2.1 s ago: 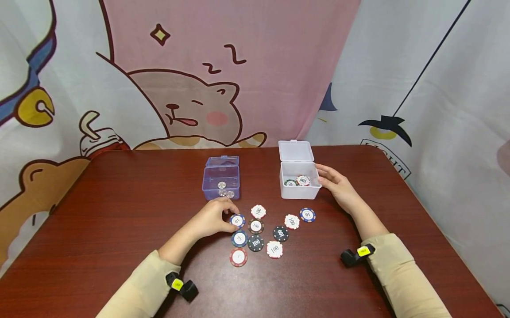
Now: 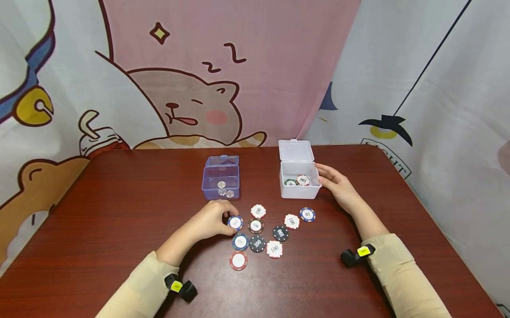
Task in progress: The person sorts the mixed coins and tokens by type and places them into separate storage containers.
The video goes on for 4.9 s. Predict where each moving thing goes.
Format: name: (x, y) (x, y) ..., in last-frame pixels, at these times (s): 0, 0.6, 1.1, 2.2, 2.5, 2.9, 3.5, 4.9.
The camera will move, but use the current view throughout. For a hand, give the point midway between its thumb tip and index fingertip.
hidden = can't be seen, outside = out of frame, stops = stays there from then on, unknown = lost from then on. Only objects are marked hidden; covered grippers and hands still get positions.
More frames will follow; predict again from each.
blue and white poker chip: (235, 223) (237, 218) (246, 217) (277, 185) (283, 175) (289, 170) (290, 169) (290, 180)
left hand: (242, 225) (243, 221) (253, 219) (285, 187) (291, 177) (297, 172) stops

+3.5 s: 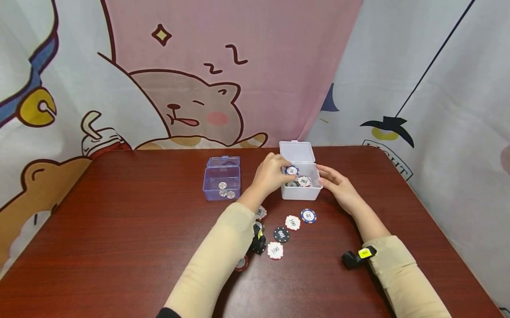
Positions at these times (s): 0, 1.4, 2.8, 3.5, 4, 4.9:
blue and white poker chip: (292, 170) (291, 182) stops
left hand: (300, 172) (301, 173) (281, 190) (268, 205) (263, 209) (265, 210)

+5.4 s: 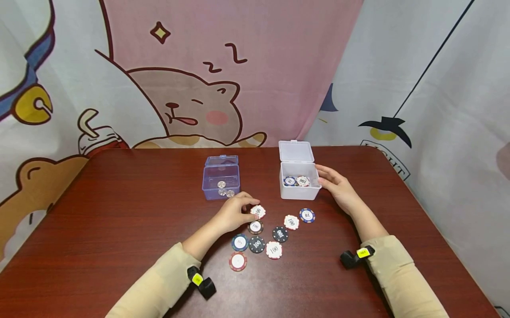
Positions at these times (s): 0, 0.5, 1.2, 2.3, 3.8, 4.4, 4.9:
white poker chip with red edge marks: (258, 212) (258, 212) (257, 211) (258, 211) (289, 174) (292, 170) (293, 172)
left hand: (265, 210) (265, 212) (265, 213) (266, 213) (297, 174) (300, 170) (301, 171)

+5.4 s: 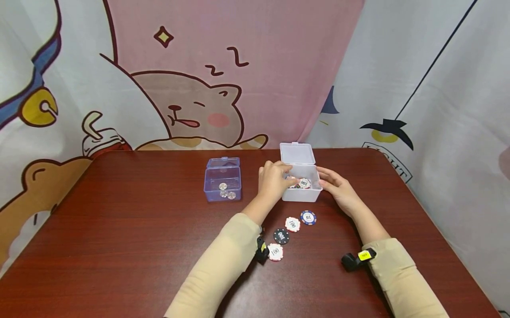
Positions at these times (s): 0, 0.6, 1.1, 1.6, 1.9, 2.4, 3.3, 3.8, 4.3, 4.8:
left hand: (302, 174) (300, 173) (294, 177) (285, 193) (280, 202) (269, 212) (264, 226) (264, 229) stops

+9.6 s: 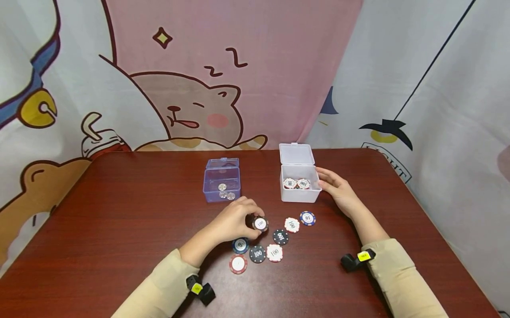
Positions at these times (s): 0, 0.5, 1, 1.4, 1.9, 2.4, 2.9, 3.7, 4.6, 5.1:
brown poker chip with white center: (261, 223) (269, 216) (281, 200) (288, 186) (291, 175) (292, 175) (292, 176) (289, 183) stops
left hand: (267, 227) (276, 219) (289, 203) (296, 187) (299, 177) (300, 175) (300, 175) (299, 172) (281, 198) (266, 219)

